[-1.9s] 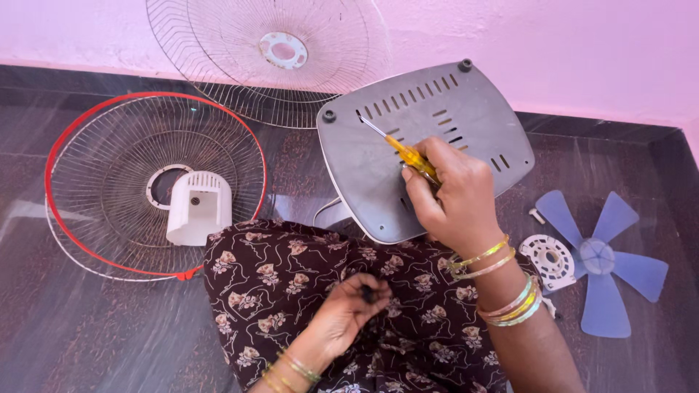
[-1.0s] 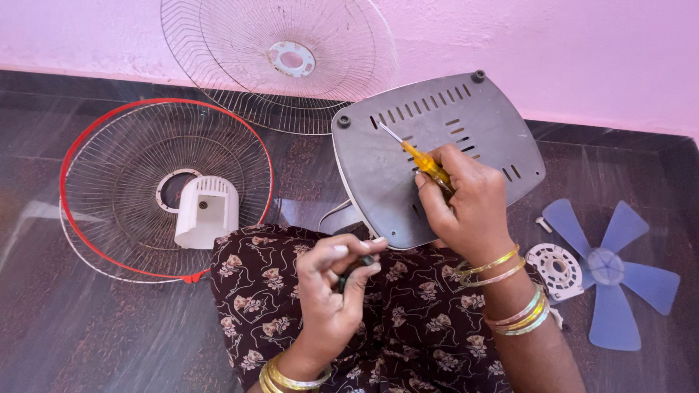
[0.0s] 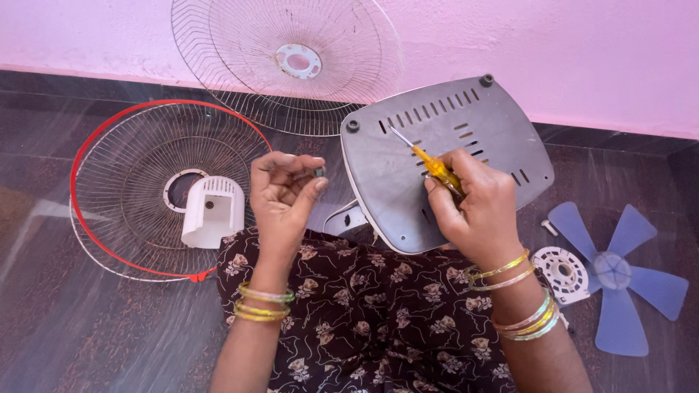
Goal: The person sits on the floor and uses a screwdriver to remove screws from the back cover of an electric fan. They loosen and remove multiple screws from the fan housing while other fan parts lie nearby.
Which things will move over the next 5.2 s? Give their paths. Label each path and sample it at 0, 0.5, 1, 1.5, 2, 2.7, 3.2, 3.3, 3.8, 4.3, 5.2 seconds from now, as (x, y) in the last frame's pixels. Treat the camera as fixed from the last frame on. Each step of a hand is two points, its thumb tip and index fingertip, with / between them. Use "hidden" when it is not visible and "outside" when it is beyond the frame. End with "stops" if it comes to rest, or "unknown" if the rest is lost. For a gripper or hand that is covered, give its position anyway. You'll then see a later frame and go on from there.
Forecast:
yellow-handled screwdriver: (430, 164) (426, 163) (425, 163) (429, 166) (430, 188) (399, 229) (393, 232) (393, 234) (392, 236) (392, 237) (452, 201)
black rubber foot with screw: (319, 171) (399, 232) (402, 240) stops
fan body with grey base plate: (446, 160) (441, 160) (440, 160) (444, 163) (442, 166) (435, 159) stops
left hand: (325, 181)/(297, 161) (402, 246)/(393, 219) (408, 265)/(400, 220) (411, 264)/(395, 244) (394, 246)/(385, 251) (395, 242)/(384, 250) (401, 242)/(387, 251) (400, 243)/(386, 252) (397, 239)/(383, 249) (398, 239)/(384, 249) (399, 237)/(390, 246)
right hand: (431, 181)/(442, 173) (426, 181)/(437, 171) (427, 180)/(438, 174) (431, 183)/(442, 174) (434, 206)/(436, 200) (419, 243)/(407, 223) (422, 245)/(406, 223) (421, 245)/(408, 223) (422, 243)/(406, 222) (420, 242)/(405, 223) (485, 224)/(461, 193)

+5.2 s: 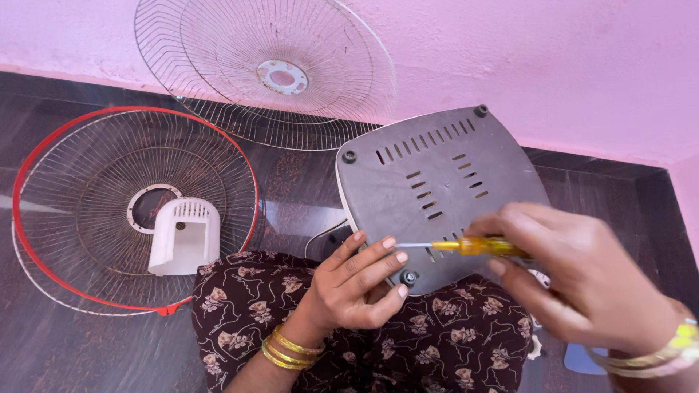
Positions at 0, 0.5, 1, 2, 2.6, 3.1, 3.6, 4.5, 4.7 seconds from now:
yellow-handled screwdriver: (465, 246) (471, 260) (464, 261) (462, 269) (473, 264) (452, 270) (450, 269) (438, 270) (445, 265)
left hand: (404, 275)/(398, 288) (400, 273)/(397, 287) (402, 272)/(397, 286) (400, 271)/(402, 283) (403, 276)/(402, 284) (403, 277)/(402, 282) (404, 279)/(402, 280) (400, 276)/(402, 273) (397, 273)/(399, 272)
right hand: (499, 273)/(474, 237) (520, 267)/(496, 252) (517, 265)/(483, 256) (488, 288)/(485, 254) (498, 279)/(502, 243) (482, 286)/(484, 257) (494, 284)/(483, 260) (462, 298)/(459, 266) (491, 286)/(473, 258)

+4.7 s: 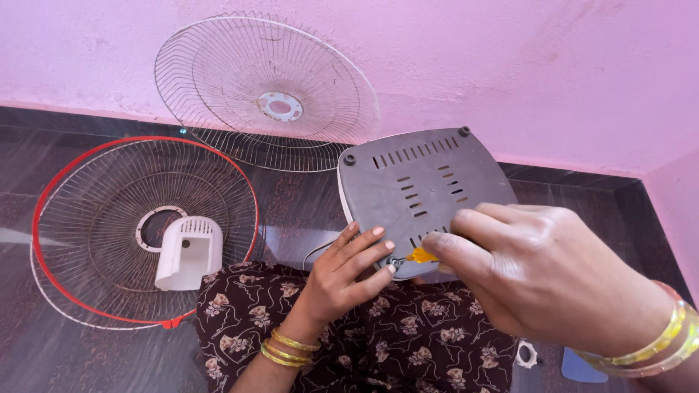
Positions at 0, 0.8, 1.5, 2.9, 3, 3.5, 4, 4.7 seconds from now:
yellow-handled screwdriver: (422, 255) (427, 251) (430, 250) (426, 243) (426, 240) (434, 234) (432, 238) (418, 241)
black rubber foot with screw: (393, 264) (399, 261) (401, 259) (394, 255) (390, 251) (399, 253) stops
right hand: (463, 271)/(446, 247) (443, 244)/(472, 240) (440, 244)/(471, 238) (442, 241)/(464, 227) (443, 249)/(464, 225) (465, 269)/(444, 243) (474, 241)/(463, 225) (447, 239)/(457, 217)

